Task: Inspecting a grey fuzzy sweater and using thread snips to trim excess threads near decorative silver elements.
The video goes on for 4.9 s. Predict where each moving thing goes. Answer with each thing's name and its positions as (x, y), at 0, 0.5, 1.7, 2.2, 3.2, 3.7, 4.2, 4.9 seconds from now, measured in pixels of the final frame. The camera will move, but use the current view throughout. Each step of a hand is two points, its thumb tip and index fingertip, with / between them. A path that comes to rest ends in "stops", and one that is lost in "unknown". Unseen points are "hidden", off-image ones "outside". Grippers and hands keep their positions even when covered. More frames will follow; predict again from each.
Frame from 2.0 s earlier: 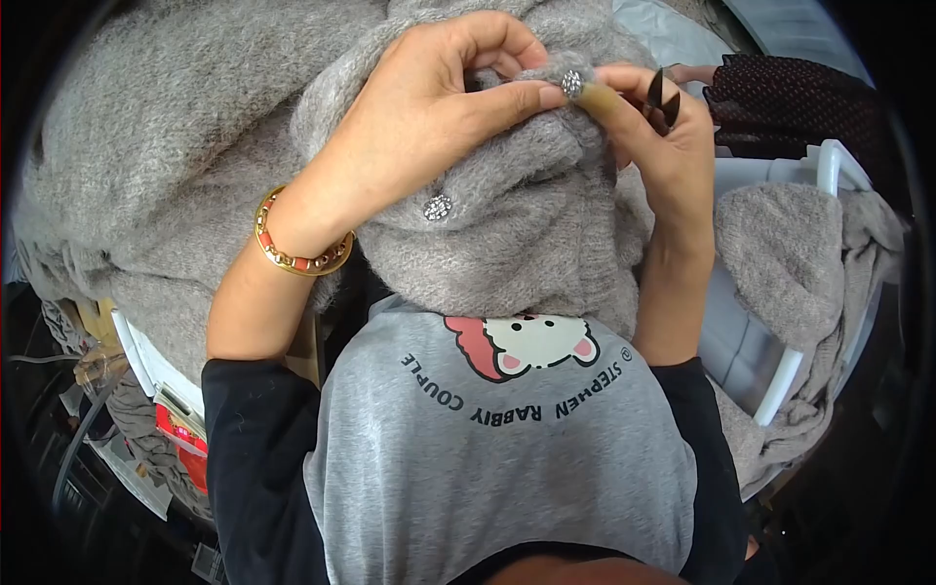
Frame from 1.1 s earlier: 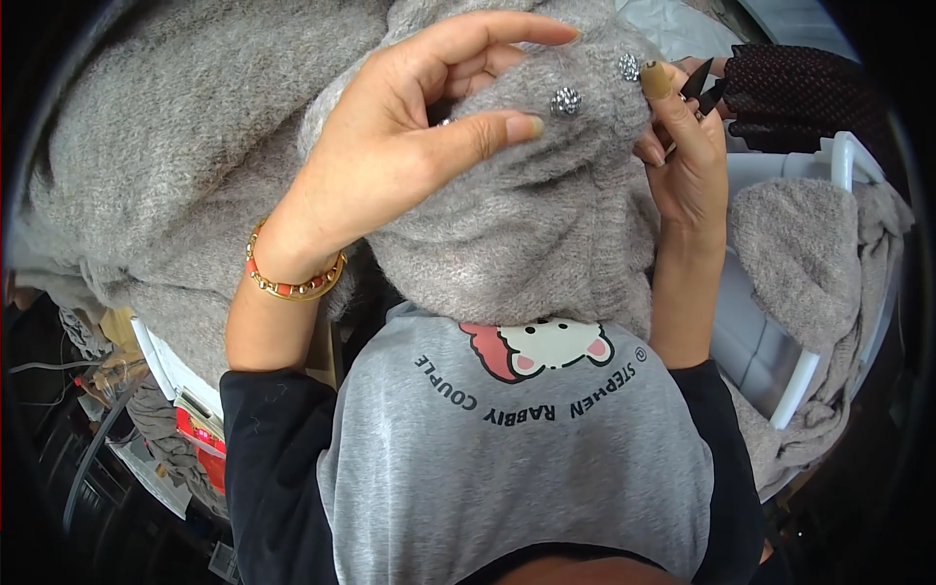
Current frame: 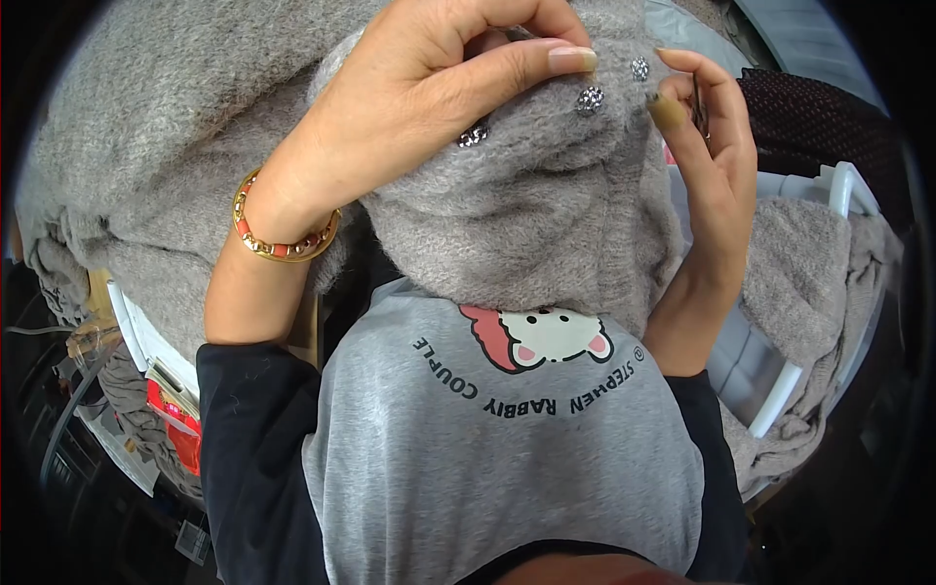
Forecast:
black thread snips: (701, 111) (642, 94) (646, 81) (632, 91) (648, 97) (666, 100) (671, 105) (682, 134)
grey fuzzy sweater with silver buttons: (519, 183) (514, 184) (530, 182) (529, 186) (514, 178) (522, 202) (509, 202) (544, 215)
left hand: (586, 57)/(594, 66) (584, 34)/(596, 42) (512, 76)/(527, 34) (483, 102)/(495, 58) (369, 13)/(411, 20) (446, 165)/(452, 152) (461, 144)/(470, 106) (539, 37)/(545, 41)
right hand: (666, 96)/(662, 58) (637, 125)/(626, 66) (644, 102)/(631, 58) (620, 107)/(613, 58) (622, 109)/(622, 54) (622, 108)/(602, 89) (626, 111)/(612, 89) (657, 174)/(639, 80)

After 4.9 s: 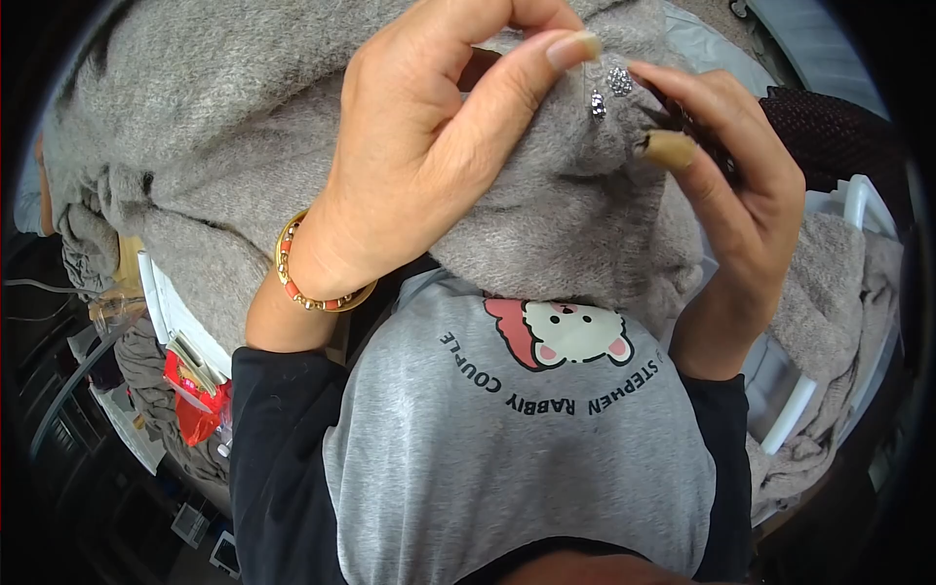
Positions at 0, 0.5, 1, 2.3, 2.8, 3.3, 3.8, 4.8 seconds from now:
black thread snips: (684, 126) (654, 136) (645, 128) (638, 119) (608, 116) (602, 115) (593, 122) (554, 145)
grey fuzzy sweater with silver buttons: (563, 190) (543, 204) (551, 213) (503, 208) (486, 207) (493, 210) (476, 222) (486, 229)
left hand: (557, 42)/(562, 45) (577, 6)/(576, 9) (631, 34)/(631, 27) (467, 106)/(484, 68) (475, 106)/(482, 92) (468, 92)/(477, 84) (484, 129)/(483, 117) (465, 84)/(471, 71)
right hand: (663, 161)/(647, 81) (637, 155)/(626, 83) (641, 136)/(621, 70) (618, 128)/(610, 68) (584, 136)/(573, 72) (579, 140)/(572, 75) (572, 147)/(562, 78) (552, 169)/(510, 110)

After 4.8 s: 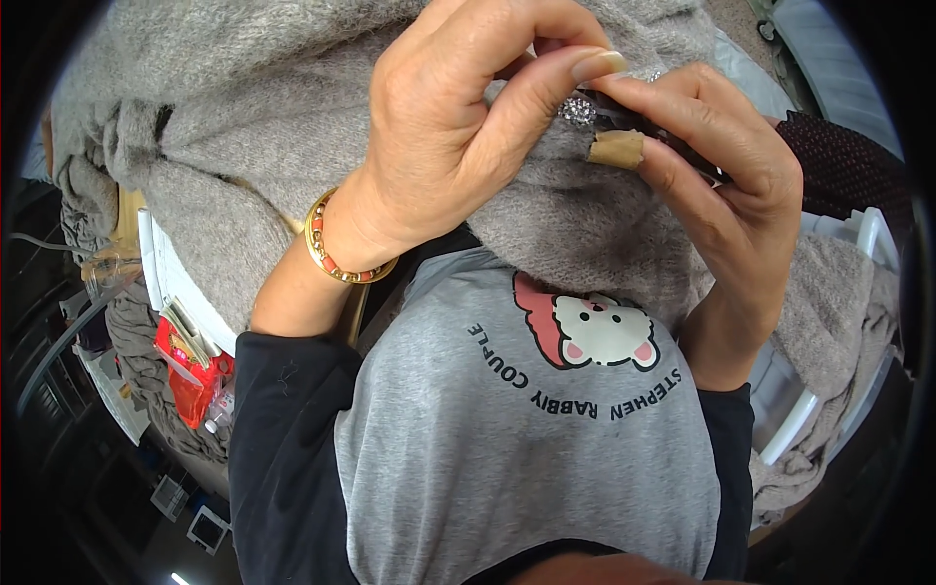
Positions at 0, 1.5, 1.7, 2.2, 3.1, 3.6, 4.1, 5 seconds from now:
black thread snips: (646, 129) (779, 201) (700, 154) (776, 219) (786, 201) (763, 127) (758, 112) (718, 18)
grey fuzzy sweater with silver buttons: (578, 197) (660, 196) (658, 206) (668, 188) (680, 152) (653, 155) (660, 164) (634, 148)
left hand: (582, 47)/(587, 38) (616, 123)/(630, 121) (607, 124)/(623, 122) (653, 158)/(656, 89) outside (641, 3)/outside (682, 106)/(703, 66) (631, 43)/outside
right hand: (638, 151)/(610, 86) (748, 196)/(752, 153) (675, 163)/(671, 103) (749, 231)/(737, 186) (756, 191)/(758, 158) (741, 125)/(730, 108) (736, 114)/(707, 89) (696, 13)/outside

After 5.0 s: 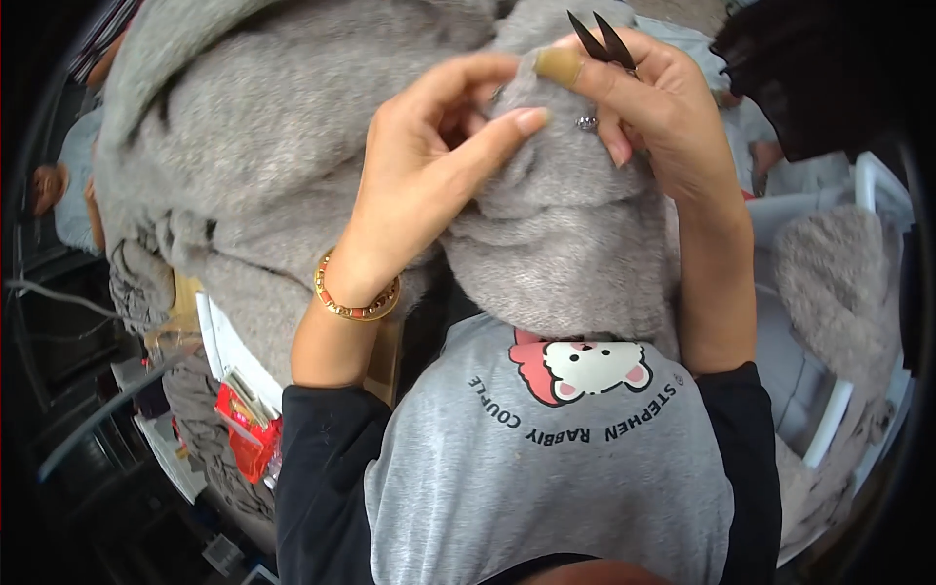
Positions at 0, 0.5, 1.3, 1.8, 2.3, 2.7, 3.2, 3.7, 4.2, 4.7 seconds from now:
black thread snips: (610, 50) (660, 140) (734, 149) (749, 183) (758, 135) outside (761, 7) hidden (707, 48) (676, 86)
grey fuzzy sweater with silver buttons: (563, 205) (558, 203) (561, 208) (557, 261) (564, 189) (551, 170) (552, 294) outside outside (265, 65)
left hand: (530, 119)/(510, 71) (444, 150)/(432, 127) (409, 152)/(394, 134) (622, 100)/(585, 44) (63, 158)/(70, 127) (647, 293)/(657, 271) (575, 315)/(545, 274) unknown
right hand: (584, 59)/(562, 52) (640, 148)/(625, 141) (691, 147)/(685, 119) (702, 185)/(699, 140) (717, 121)/(707, 97) outside outside unknown

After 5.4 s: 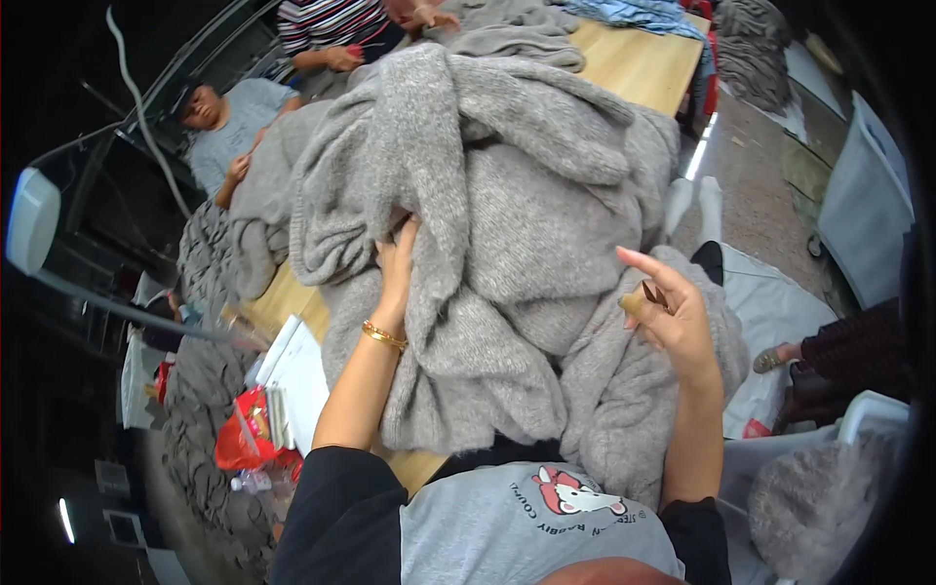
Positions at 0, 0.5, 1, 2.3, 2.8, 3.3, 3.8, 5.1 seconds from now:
black thread snips: (657, 298) (683, 395) (691, 437) (680, 427) (677, 533) outside hidden (655, 429)
grey fuzzy sweater with silver buttons: (431, 154) (465, 96) hidden hidden hidden hidden hidden hidden
grey fuzzy sweater with silver buttons: (629, 388) (629, 388) (629, 388) (604, 444) (611, 452) (610, 463) (588, 437) (576, 452)
pile of grey sweaters: (490, 300) (518, 210) (450, 295) (498, 363) stops
left hand: (410, 225)/(407, 215) (456, 149)/(425, 153) (386, 188)/(399, 198) (520, 492)/(536, 482) (616, 396)/(638, 369) (642, 381)/(666, 368) (529, 414)/(522, 380) (573, 405)/(588, 405)
right hand: (628, 305)/(622, 254) (665, 396)/(668, 365) (681, 433)/(678, 421) (672, 424)/(677, 404) (666, 541)/(664, 532) outside (729, 480)/(728, 492) (644, 427)/(637, 431)

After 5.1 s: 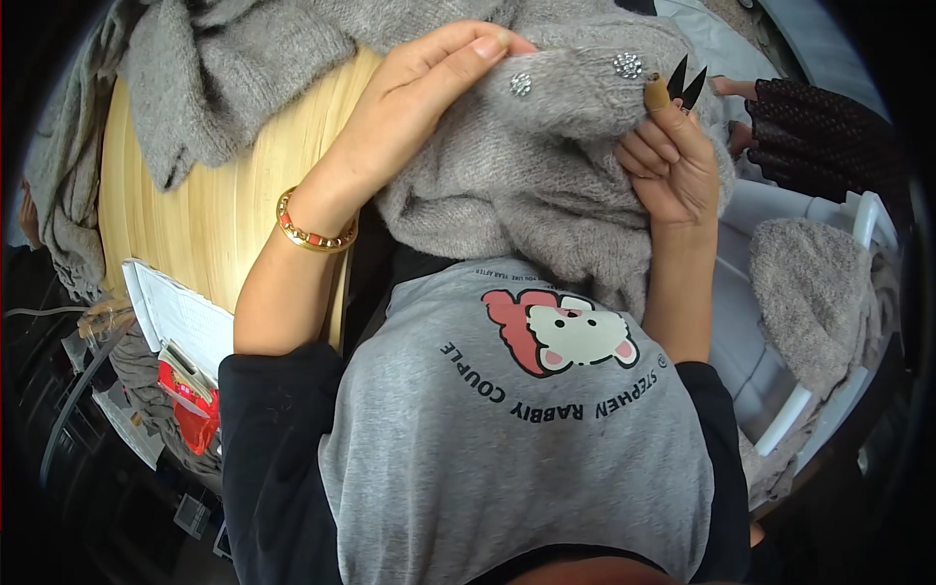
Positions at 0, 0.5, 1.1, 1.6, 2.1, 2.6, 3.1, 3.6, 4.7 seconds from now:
black thread snips: (683, 94) (689, 98) (643, 124) (605, 130) (601, 143) (590, 137) (681, 175) (648, 195) hidden
grey fuzzy sweater with silver buttons: (534, 161) (543, 174) (548, 178) (542, 201) (537, 208) (537, 205) (542, 187) (546, 185) (602, 167)
left hand: (504, 50)/(533, 54) (534, 106)/(556, 60) (529, 57)/(534, 55) (544, 64)/(555, 56) (556, 68)/(565, 61) (558, 78)/(565, 76) (595, 62)/(601, 58) (627, 38)/(640, 60) (670, 105)/(672, 83)
right hand: (656, 92)/(649, 97) (672, 99)/(658, 83) (656, 145)/(630, 82) (594, 154)/(577, 102) (588, 154)/(567, 105) (597, 144)/(572, 99) (626, 168)/(626, 152) (591, 218)/(601, 123) (794, 184)/(786, 181)

